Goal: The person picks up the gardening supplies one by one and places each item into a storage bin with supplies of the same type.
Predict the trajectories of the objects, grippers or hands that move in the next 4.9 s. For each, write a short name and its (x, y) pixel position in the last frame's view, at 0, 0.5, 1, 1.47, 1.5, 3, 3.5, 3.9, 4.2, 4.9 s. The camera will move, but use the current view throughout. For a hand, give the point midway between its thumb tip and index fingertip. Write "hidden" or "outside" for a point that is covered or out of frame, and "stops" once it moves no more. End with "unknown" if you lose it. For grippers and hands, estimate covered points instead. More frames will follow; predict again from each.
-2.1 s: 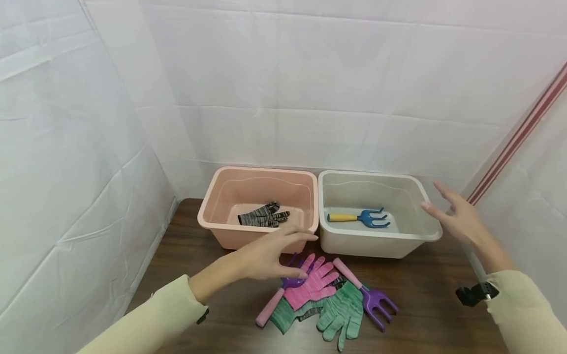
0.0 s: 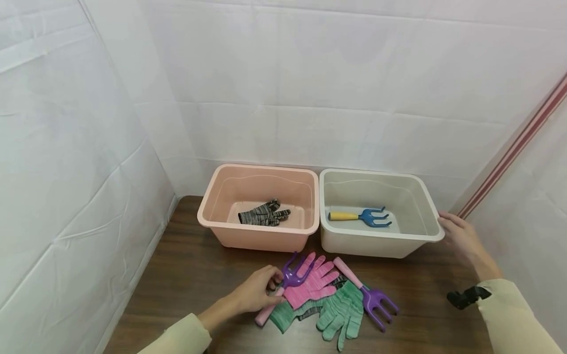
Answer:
purple hand rake with pink handle: (285, 284) (284, 285) (284, 285) (281, 284) (280, 284) (282, 272) (282, 267) (284, 262) (285, 262) (291, 260)
left hand: (280, 284) (279, 288) (278, 288) (272, 286) (272, 286) (270, 270) (270, 267) (271, 261) (272, 260) (276, 258)

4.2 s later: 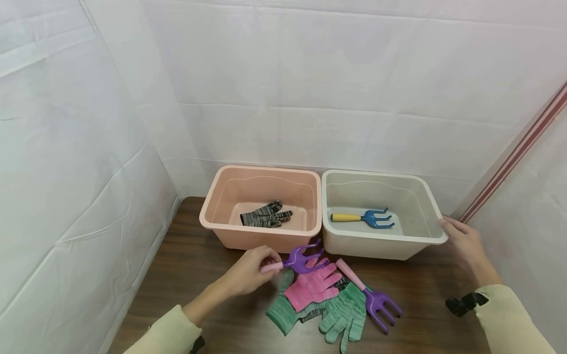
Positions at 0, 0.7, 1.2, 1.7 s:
purple hand rake with pink handle: (288, 265) (293, 262) (297, 258) (309, 249)
left hand: (274, 262) (278, 260) (283, 257) (296, 248)

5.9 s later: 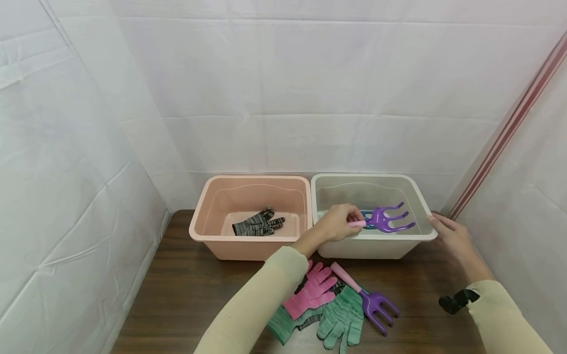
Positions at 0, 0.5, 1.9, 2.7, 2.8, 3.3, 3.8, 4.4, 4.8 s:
purple hand rake with pink handle: (370, 222) (358, 231) stops
left hand: (353, 223) (358, 218) (370, 235) (362, 265) (360, 264) (354, 263) (351, 267) (351, 273) (350, 276)

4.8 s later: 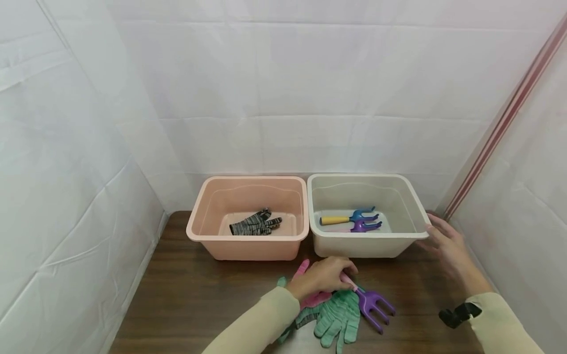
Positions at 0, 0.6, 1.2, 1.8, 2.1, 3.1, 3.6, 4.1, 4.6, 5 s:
purple hand rake with pink handle: (361, 294) (361, 292) (361, 292) (363, 284) (359, 282) (360, 278) (369, 274) (369, 240) (366, 227) (366, 218)
left hand: (346, 274) (343, 276) (341, 277) (342, 274) (339, 274) (340, 271) (346, 267) (346, 238) (344, 225) (344, 218)

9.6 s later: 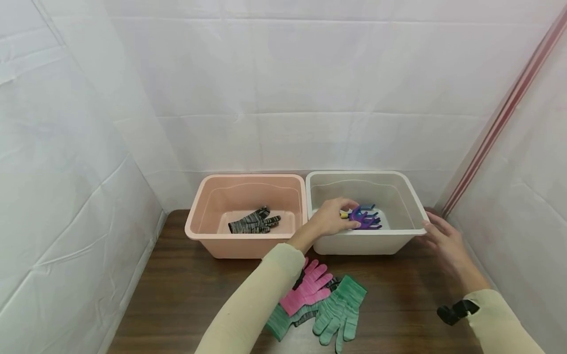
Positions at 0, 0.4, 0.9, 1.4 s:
right hand: (412, 216) (412, 215) (412, 216) (403, 207)

